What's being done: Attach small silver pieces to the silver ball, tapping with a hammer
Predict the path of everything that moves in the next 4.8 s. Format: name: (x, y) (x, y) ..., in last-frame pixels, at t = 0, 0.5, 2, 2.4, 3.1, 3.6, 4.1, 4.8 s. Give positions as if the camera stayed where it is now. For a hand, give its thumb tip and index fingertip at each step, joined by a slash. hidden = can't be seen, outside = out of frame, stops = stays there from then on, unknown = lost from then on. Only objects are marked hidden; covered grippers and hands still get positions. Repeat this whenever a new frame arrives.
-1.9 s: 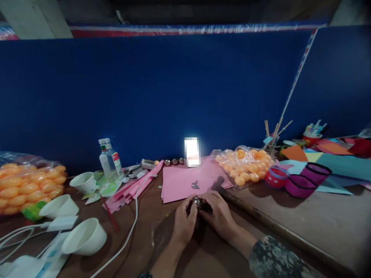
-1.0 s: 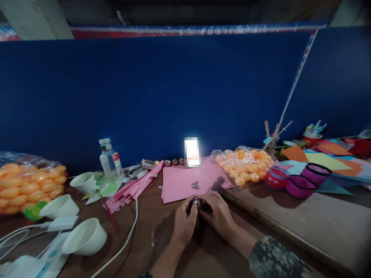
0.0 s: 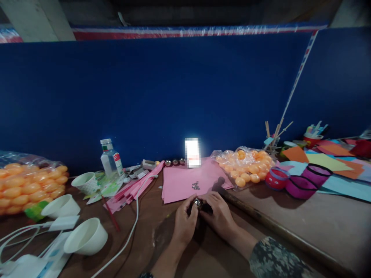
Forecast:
silver ball: (198, 203) (198, 201) (195, 181) (194, 181) stops
left hand: (197, 203)/(198, 194) (199, 204)/(197, 192) (193, 184)/(193, 176) stops
right hand: (200, 211)/(197, 201) (203, 208)/(197, 196) (198, 186)/(196, 176) (199, 183)/(195, 175) (199, 181)/(195, 173) (200, 180)/(194, 176) (200, 180)/(194, 176) (197, 184)/(193, 177)

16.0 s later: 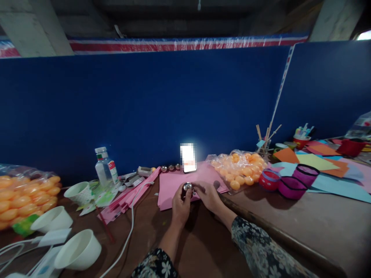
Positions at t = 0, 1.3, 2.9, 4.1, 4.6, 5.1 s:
left hand: (191, 190)/(191, 184) (191, 190)/(191, 185) (184, 188)/(179, 182) (187, 189)/(183, 182) stops

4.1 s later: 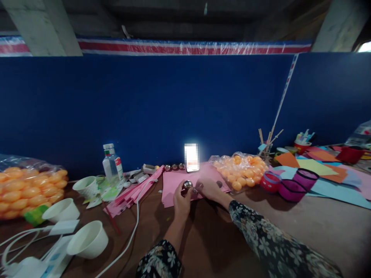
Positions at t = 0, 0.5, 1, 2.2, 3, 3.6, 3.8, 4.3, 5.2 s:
left hand: (192, 187)/(187, 180) (191, 186)/(186, 180) (193, 189)/(186, 179) (195, 192)/(192, 181) stops

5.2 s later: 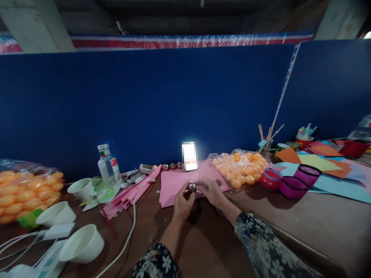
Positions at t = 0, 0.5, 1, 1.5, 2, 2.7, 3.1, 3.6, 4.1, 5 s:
silver ball: (192, 188) (192, 188) (192, 187) (192, 187) (181, 185) (184, 184) (185, 185) (185, 185) (185, 185) (191, 208)
left hand: (194, 192)/(192, 181) (193, 189)/(192, 182) (195, 191)/(191, 179) (193, 190)/(190, 180) (184, 185)/(179, 179) (187, 185)/(181, 178) (188, 185)/(183, 178) (189, 186)/(184, 178) (191, 187)/(184, 179) (197, 213)/(191, 199)
right hand: (197, 186)/(193, 183) (196, 190)/(193, 182) (198, 191)/(194, 180) (199, 190)/(194, 179) (200, 181)/(196, 180) (198, 188)/(196, 189) (197, 186)/(194, 186) (216, 186)/(212, 183) (227, 204)/(223, 193) (227, 206)/(224, 211)

